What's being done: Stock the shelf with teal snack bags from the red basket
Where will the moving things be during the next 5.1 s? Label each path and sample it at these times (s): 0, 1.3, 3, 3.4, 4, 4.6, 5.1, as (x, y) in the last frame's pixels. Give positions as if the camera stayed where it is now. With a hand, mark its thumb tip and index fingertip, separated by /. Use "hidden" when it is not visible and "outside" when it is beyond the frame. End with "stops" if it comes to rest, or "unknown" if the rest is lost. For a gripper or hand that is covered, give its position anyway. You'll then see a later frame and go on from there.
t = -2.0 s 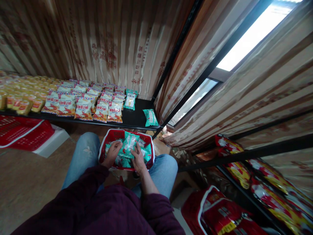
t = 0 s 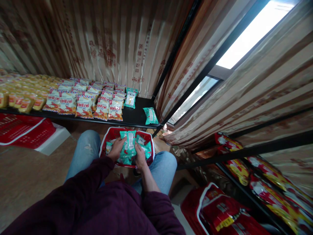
teal snack bag: (128, 144) (134, 146) (131, 154) (132, 155) (132, 151) (127, 147) (126, 141)
left hand: (128, 137)/(127, 139) (125, 155)/(132, 148) (133, 142)/(132, 141) (136, 144)/(134, 142) (135, 142)/(132, 141) (128, 138)/(127, 138) (127, 134)/(125, 136)

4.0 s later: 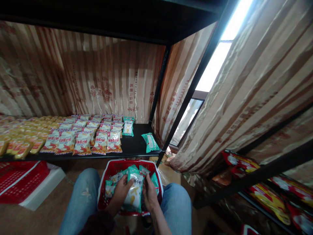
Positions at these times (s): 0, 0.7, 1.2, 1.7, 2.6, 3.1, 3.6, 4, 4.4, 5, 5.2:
teal snack bag: (134, 192) (128, 186) (127, 178) (130, 173) (135, 162) (135, 148) (136, 143) (136, 139) (135, 138) (134, 136) (133, 133)
left hand: (135, 179)/(133, 177) (128, 174)/(127, 173) (126, 170)/(125, 171) unknown
right hand: (146, 176)/(141, 174) (136, 176)/(134, 174) (136, 176)/(134, 172) (136, 173)/(135, 172) (139, 169)/(139, 165) (137, 153)/(138, 149) (139, 149)/(140, 145) (139, 145)/(139, 142) (138, 141)/(138, 140) (137, 140)/(138, 138) (136, 139)/(136, 136)

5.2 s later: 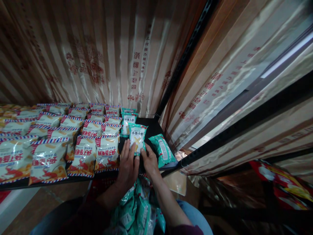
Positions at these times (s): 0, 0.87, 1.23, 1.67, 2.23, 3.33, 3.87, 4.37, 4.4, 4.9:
teal snack bag: (137, 138) (130, 134) stops
right hand: (141, 148)/(141, 141) (136, 142)/(135, 136) (136, 143)/(137, 136) (137, 128)/(139, 124) (143, 116)/(137, 116) (143, 110)/(135, 113) (142, 108)/(132, 111) stops

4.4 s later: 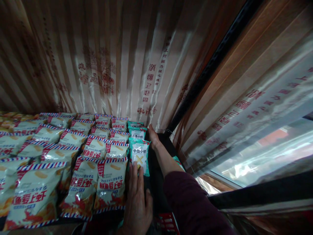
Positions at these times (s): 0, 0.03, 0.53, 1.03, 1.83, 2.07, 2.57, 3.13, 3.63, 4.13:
right hand: (151, 123)/(141, 127) (150, 124)/(141, 127) (151, 124)/(142, 126) (156, 126)/(148, 127) (174, 222)/(158, 203) outside outside outside outside outside

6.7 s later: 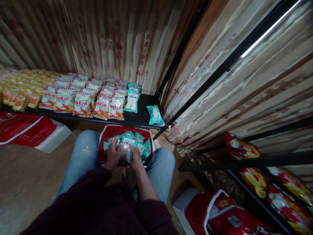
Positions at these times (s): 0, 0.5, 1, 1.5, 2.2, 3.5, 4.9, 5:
teal snack bag: (127, 148) (124, 147) (124, 140) (129, 139) (131, 138) (132, 139) (138, 108) (139, 107)
left hand: (122, 144)/(121, 141) (123, 135)/(122, 138) (119, 129)/(118, 131) (128, 138)/(126, 138) (130, 142)/(128, 138) (126, 139)/(126, 137) (134, 114)/(133, 107) (133, 114)/(132, 107)

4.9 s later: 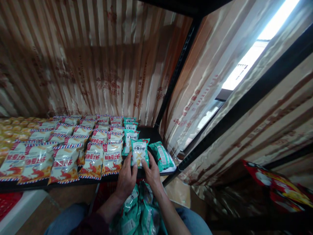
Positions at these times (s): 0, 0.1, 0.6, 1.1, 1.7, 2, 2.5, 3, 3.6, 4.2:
teal snack bag: (139, 153) (140, 152) (136, 151) (134, 150) stops
left hand: (135, 165)/(132, 153) (134, 165)/(131, 153) (135, 166)/(130, 152) (135, 166)/(134, 152) (135, 170)/(140, 156) stops
right hand: (143, 159)/(146, 150) (142, 159)/(146, 150) (140, 158)/(143, 150) (139, 158)/(141, 151) (143, 146)/(146, 140) (135, 140)/(134, 138) (135, 137)/(134, 139) (134, 137)/(133, 138) (133, 137)/(131, 137) (143, 149)/(141, 145)

